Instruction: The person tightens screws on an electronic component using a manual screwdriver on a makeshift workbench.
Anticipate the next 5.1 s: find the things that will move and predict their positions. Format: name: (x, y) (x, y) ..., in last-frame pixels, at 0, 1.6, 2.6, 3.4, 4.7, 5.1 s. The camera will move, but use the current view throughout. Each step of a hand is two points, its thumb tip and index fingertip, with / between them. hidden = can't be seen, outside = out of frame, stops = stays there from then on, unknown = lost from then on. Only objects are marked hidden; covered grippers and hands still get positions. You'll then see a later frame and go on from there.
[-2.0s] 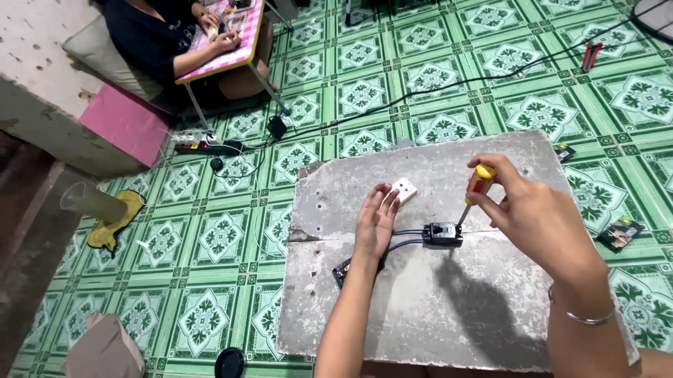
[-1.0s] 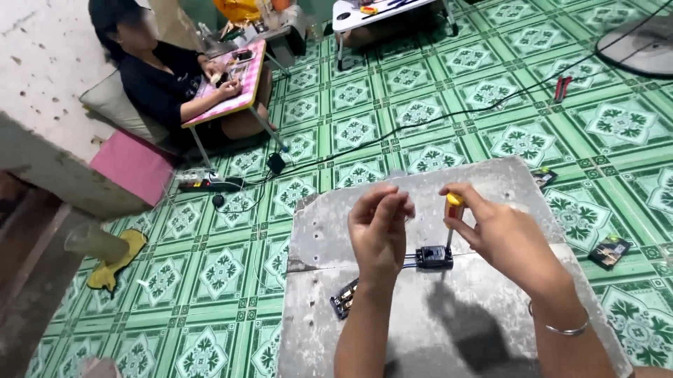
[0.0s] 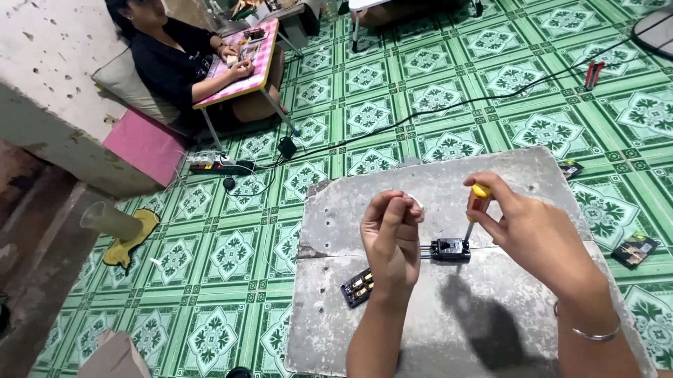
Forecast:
left hand: (399, 205)/(397, 197) (389, 203)/(378, 196) (563, 346)/(558, 334) unknown
right hand: (473, 217)/(475, 183) (475, 218)/(477, 185) (477, 215)/(479, 182) (475, 216)/(475, 183) (474, 210)/(481, 172) (475, 204)/(490, 166)

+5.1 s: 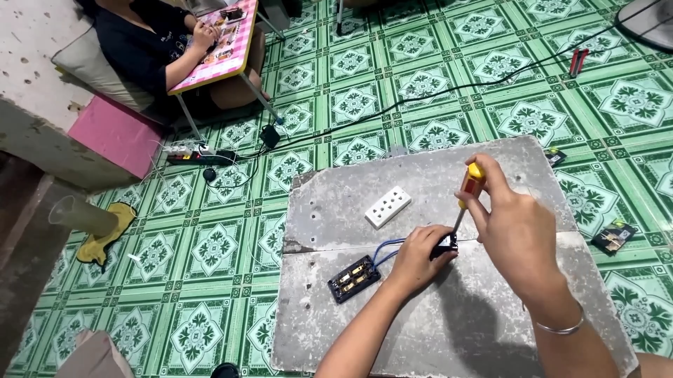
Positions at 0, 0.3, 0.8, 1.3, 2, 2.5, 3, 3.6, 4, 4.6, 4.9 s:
yellow and red screwdriver: (467, 195) (461, 199) (455, 205) (458, 202) (447, 201) (456, 204) (459, 211) (454, 210) (454, 211) (459, 211) (460, 210)
left hand: (454, 255)/(451, 230) (454, 256)/(452, 230) (455, 255)/(452, 227) (454, 255)/(452, 227) (459, 254)/(452, 227) (457, 254)/(453, 226) (439, 235)/(440, 231) (441, 234)/(446, 226) (445, 239)/(450, 227) (440, 236)/(433, 216) (439, 236)/(437, 223)
right hand: (464, 194)/(478, 155) (459, 197)/(467, 154) (446, 205)/(441, 167) (453, 196)/(449, 159) (436, 198)/(436, 173) (450, 200)/(452, 157) (461, 216)/(455, 174) (451, 219)/(443, 176) (451, 219)/(442, 178) (458, 215)/(452, 174) (458, 214)/(452, 173)

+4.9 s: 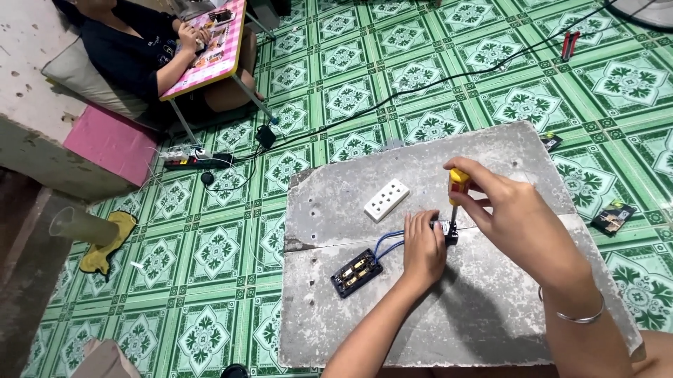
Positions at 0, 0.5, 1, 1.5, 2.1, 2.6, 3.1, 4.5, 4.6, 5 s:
yellow and red screwdriver: (456, 197) (454, 198) (455, 199) (455, 199) (452, 202) (459, 193) (464, 193) (466, 181) stops
left hand: (437, 225)/(435, 213) (440, 225)/(439, 212) (448, 226)/(443, 214) (436, 228)/(436, 204) (438, 226)/(435, 202) (440, 226)/(440, 205) (438, 225)/(440, 206) (556, 370)/(532, 332) outside/(529, 345) (527, 362)/(528, 343)
right hand: (454, 201)/(447, 161) (454, 201)/(445, 161) (455, 202)/(447, 162) (455, 202)/(446, 164) (451, 204)/(442, 166) (462, 193)/(456, 155) (469, 189)/(461, 145) (465, 171)/(464, 154) (467, 170)/(467, 152) (466, 173)/(469, 158)

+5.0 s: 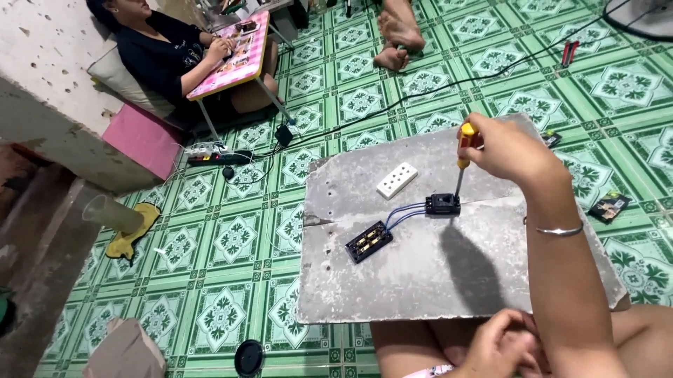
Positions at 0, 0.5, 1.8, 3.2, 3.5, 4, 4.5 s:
yellow and red screwdriver: (464, 159) (458, 165) (455, 178) (462, 179) (463, 177) (466, 175) (550, 137)
left hand: (523, 336)/(525, 318) (456, 218)/(450, 192) (445, 222)/(445, 204) (436, 210)/(435, 205) (435, 209)/(438, 204) (439, 211)/(439, 203) (443, 214)/(442, 208)
right hand: (465, 152)/(467, 138) (459, 164)/(460, 142) (457, 189)/(464, 166) (461, 188)/(470, 167) (462, 187)/(470, 165) (468, 181)/(473, 163) (580, 141)/(589, 110)

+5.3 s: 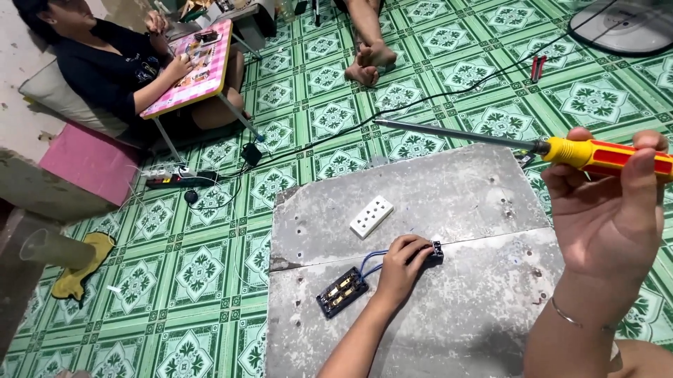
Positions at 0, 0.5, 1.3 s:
yellow and red screwdriver: (547, 149) (531, 165) (530, 180)
left hand: (430, 251)/(429, 244) (420, 235)/(383, 200) (373, 239)/(342, 180)
right hand: (646, 163)/(647, 145) (618, 175)/(629, 150) (631, 182)/(634, 158)

